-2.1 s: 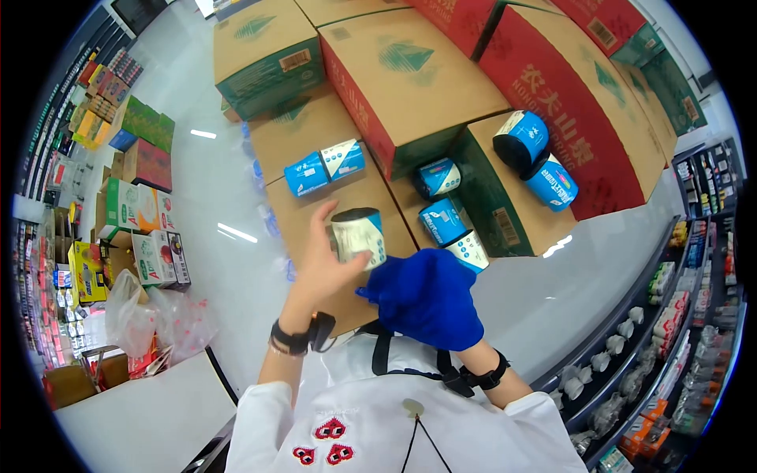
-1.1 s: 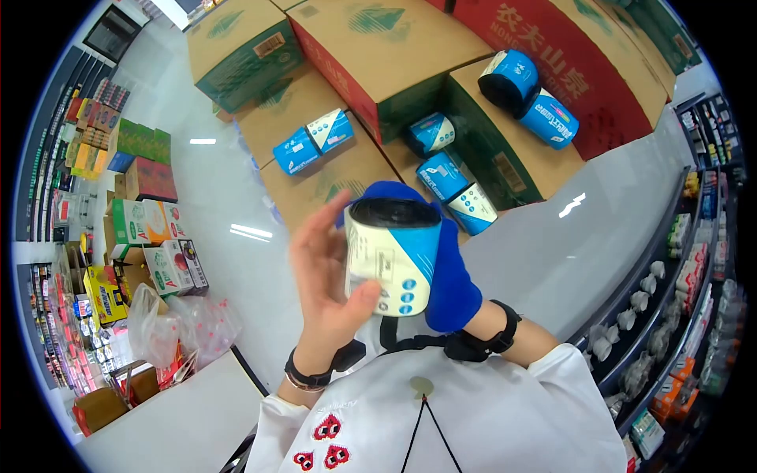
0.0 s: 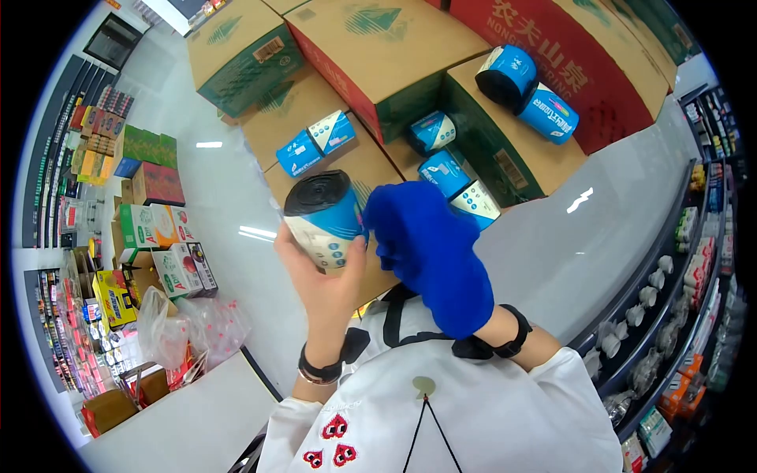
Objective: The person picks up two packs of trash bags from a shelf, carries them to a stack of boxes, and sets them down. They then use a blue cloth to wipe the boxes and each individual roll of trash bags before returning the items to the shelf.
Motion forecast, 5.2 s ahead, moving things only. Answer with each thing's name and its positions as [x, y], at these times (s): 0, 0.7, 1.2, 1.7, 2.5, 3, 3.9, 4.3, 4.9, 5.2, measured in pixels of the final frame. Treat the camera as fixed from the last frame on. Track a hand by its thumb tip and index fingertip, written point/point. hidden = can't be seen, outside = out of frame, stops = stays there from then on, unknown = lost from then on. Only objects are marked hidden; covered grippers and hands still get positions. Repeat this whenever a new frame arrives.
blue cloth: [431, 251] [470, 259] [450, 267] [457, 258] [459, 265] [453, 265] [453, 246] [455, 251] [440, 246] [430, 249]
trash bag roll with blue and white label: [325, 219] [414, 265] [396, 253] [400, 280] [408, 282] [404, 259] [341, 75] [382, 63] stops
trash bag roll with blue and white label: [298, 154] [298, 154] [298, 154] [298, 154] [298, 154] [298, 154] [298, 154] [298, 154] [290, 171] [356, 213]
left hand: [358, 237]/[302, 211] [421, 301]/[381, 225] [430, 294]/[354, 234] [380, 309]/[370, 238] [385, 311]/[393, 236] [426, 282]/[389, 221] [361, 82]/[288, 48] [400, 77]/[351, 38] [305, 166]/[281, 163] [379, 227]/[329, 196]
right hand: [403, 253]/[398, 228] [407, 279]/[395, 202] [389, 290]/[403, 220] [415, 238]/[399, 211] [392, 260]/[383, 209] [400, 261]/[405, 215] [418, 264]/[410, 223] [425, 253]/[418, 234] [410, 256]/[400, 223] [395, 275]/[383, 233]

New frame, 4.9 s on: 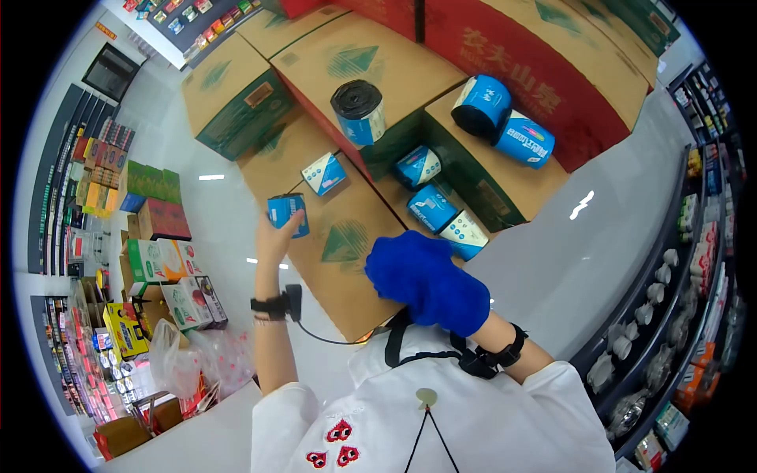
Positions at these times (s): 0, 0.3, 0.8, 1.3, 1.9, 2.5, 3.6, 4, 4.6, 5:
blue cloth: [426, 280] [418, 283] [412, 286] [413, 286] [407, 290] [418, 294] [417, 287] [432, 276] [429, 277] [435, 261]
trash bag roll with blue and white label: [287, 215] [343, 259] [349, 313] [351, 305] [350, 306] [350, 302] [355, 293] [369, 287] [355, 273] [288, 178]
left hand: [301, 210]/[279, 207] [368, 268]/[322, 241] [349, 326]/[342, 268] [344, 309]/[320, 267] [372, 321]/[337, 268] [364, 321]/[327, 261] [328, 292]/[338, 234] [363, 303]/[346, 251] [382, 293]/[342, 236] [305, 180]/[273, 168]
right hand: [399, 291]/[388, 262] [388, 308]/[374, 271] [373, 291]/[371, 249] [374, 274]/[373, 240] [358, 292]/[363, 250] [394, 279]/[383, 255] [380, 289]/[376, 239] [398, 266]/[402, 231] [390, 295]/[373, 231] [410, 292]/[396, 232]

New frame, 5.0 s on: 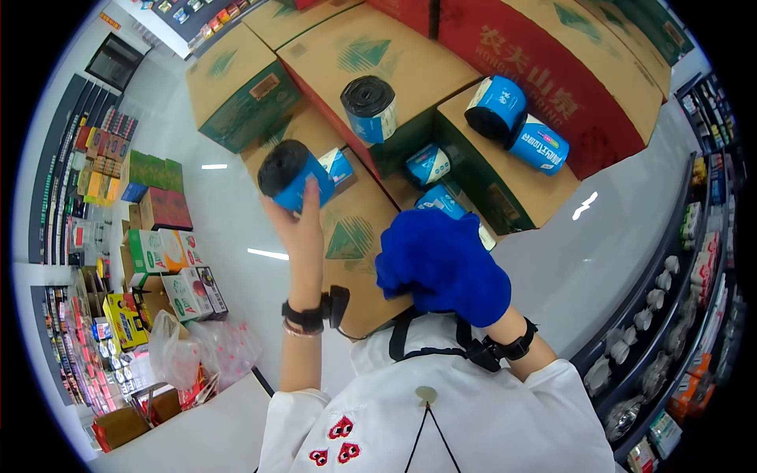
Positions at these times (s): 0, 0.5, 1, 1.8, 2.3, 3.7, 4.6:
blue cloth: [444, 266] [444, 255] [435, 258] [434, 272] [435, 281] [432, 289] [438, 277]
trash bag roll with blue and white label: [295, 177] [336, 81] stops
trash bag roll with blue and white label: [336, 167] [336, 167] [332, 172] [381, 264] [386, 271] [381, 274] [390, 285]
left hand: [313, 179]/[279, 165] [349, 112]/[332, 97] [341, 177]/[317, 159] [391, 266]/[360, 236] [384, 288]/[350, 251] [349, 277]/[336, 246] [397, 302]/[364, 254]
right hand: [418, 296]/[405, 236] [423, 279]/[407, 227] [413, 257]/[398, 230] [390, 263]/[389, 223] [392, 271]/[397, 228] [383, 280]/[391, 235] [401, 256]/[398, 236]

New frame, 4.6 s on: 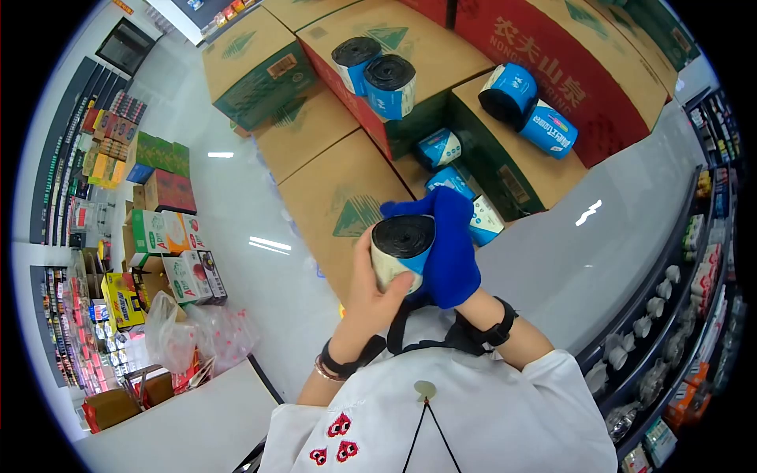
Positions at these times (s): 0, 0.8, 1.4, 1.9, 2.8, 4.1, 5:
blue cloth: [450, 248] [428, 243] [389, 230] [359, 202] stops
trash bag roll with blue and white label: [402, 252] [341, 236] [306, 249] [322, 257] [404, 217] [468, 202] [650, 323]
trash bag roll with blue and white label: [439, 148] [439, 148] [439, 148] [439, 148] [439, 148] [449, 263] [638, 341]
pair of blue-labelled trash bag rolls: [470, 203] [470, 203] [470, 203] [470, 203] [468, 226] [512, 268] [623, 370]
left hand: [408, 269]/[376, 221] [348, 252]/[316, 219] [325, 261]/[281, 236] [338, 266]/[302, 238] [416, 220]/[395, 185] [467, 226]/[444, 189] [644, 333]/[653, 308]
right hand: [413, 225]/[411, 206] [406, 261]/[396, 219] [369, 244]/[353, 202] [447, 205]/[457, 169] [459, 222]/[467, 211] [509, 274]/[513, 254] [625, 370]/[622, 364]

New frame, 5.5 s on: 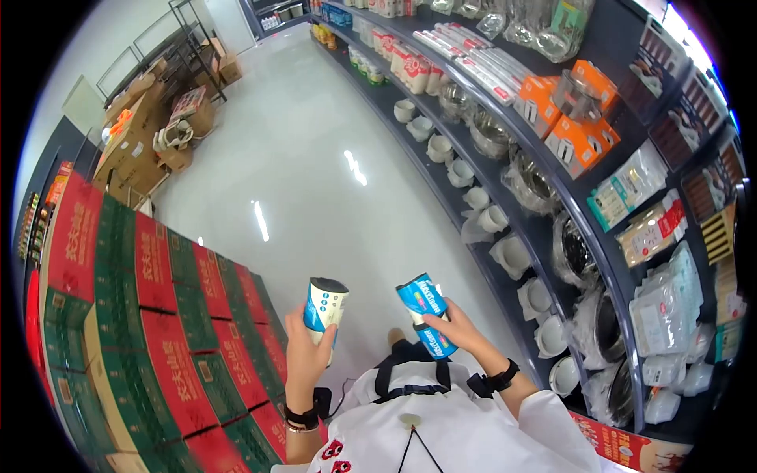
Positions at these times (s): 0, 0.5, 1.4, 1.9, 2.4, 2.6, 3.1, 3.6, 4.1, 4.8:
trash bag roll with blue and white label: [325, 304] [330, 164] [303, 59] [358, 20] [381, 12] [382, 10] [385, 11] [385, 11] [386, 11] [408, 16]
pair of blue-labelled trash bag rolls: [429, 316] [443, 194] [372, 83] [389, 31] [416, 17] [428, 20] [430, 15] [434, 18] [439, 25] [435, 19]
left hand: [332, 326]/[304, 300] [330, 183]/[315, 161] [301, 68]/[295, 59] [351, 28]/[356, 19] [373, 17]/[382, 10] [374, 14]/[384, 8] [376, 14]/[386, 9] [377, 14]/[387, 9] [377, 14]/[387, 10] [399, 16]/[410, 11]
right hand: [423, 314]/[431, 304] [438, 181]/[442, 192] [366, 76]/[378, 86] [383, 28]/[396, 32] [411, 20]/[422, 16] [425, 24]/[434, 17] [427, 21]/[436, 9] [431, 22]/[438, 15] [437, 29]/[444, 21] [415, 16]/[420, 21]

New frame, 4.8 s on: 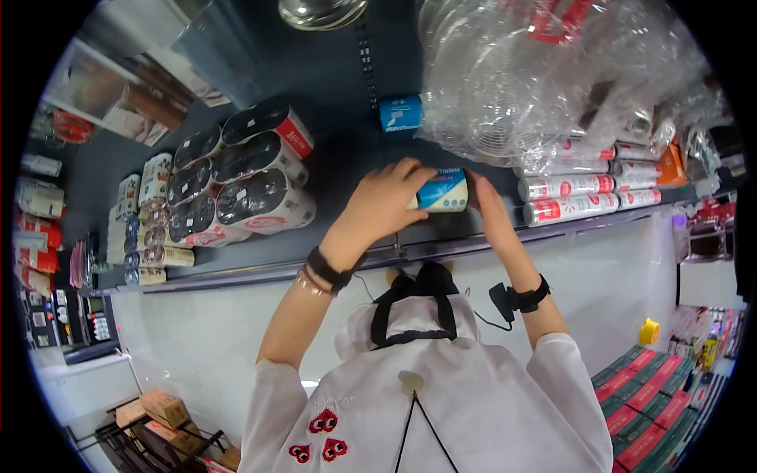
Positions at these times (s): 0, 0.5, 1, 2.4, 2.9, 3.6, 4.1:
trash bag roll with blue and white label: [441, 190] [454, 159] [451, 139] [457, 143] [457, 143] hidden hidden
trash bag roll with blue and white label: hidden [422, 156] [409, 143] [411, 147] [411, 147] hidden hidden
left hand: [420, 214]/[432, 171] [426, 172]/[427, 121] [395, 151]/[377, 132] [502, 303]/[504, 284] [613, 335]/[616, 339] [669, 309]/[667, 310] [686, 316]/[684, 318]
right hand: [473, 177]/[460, 167] [459, 168]/[467, 147] [454, 157]/[462, 133] [569, 322]/[564, 318] [590, 400]/[587, 396] [637, 383]/[636, 379] [652, 377]/[651, 374]

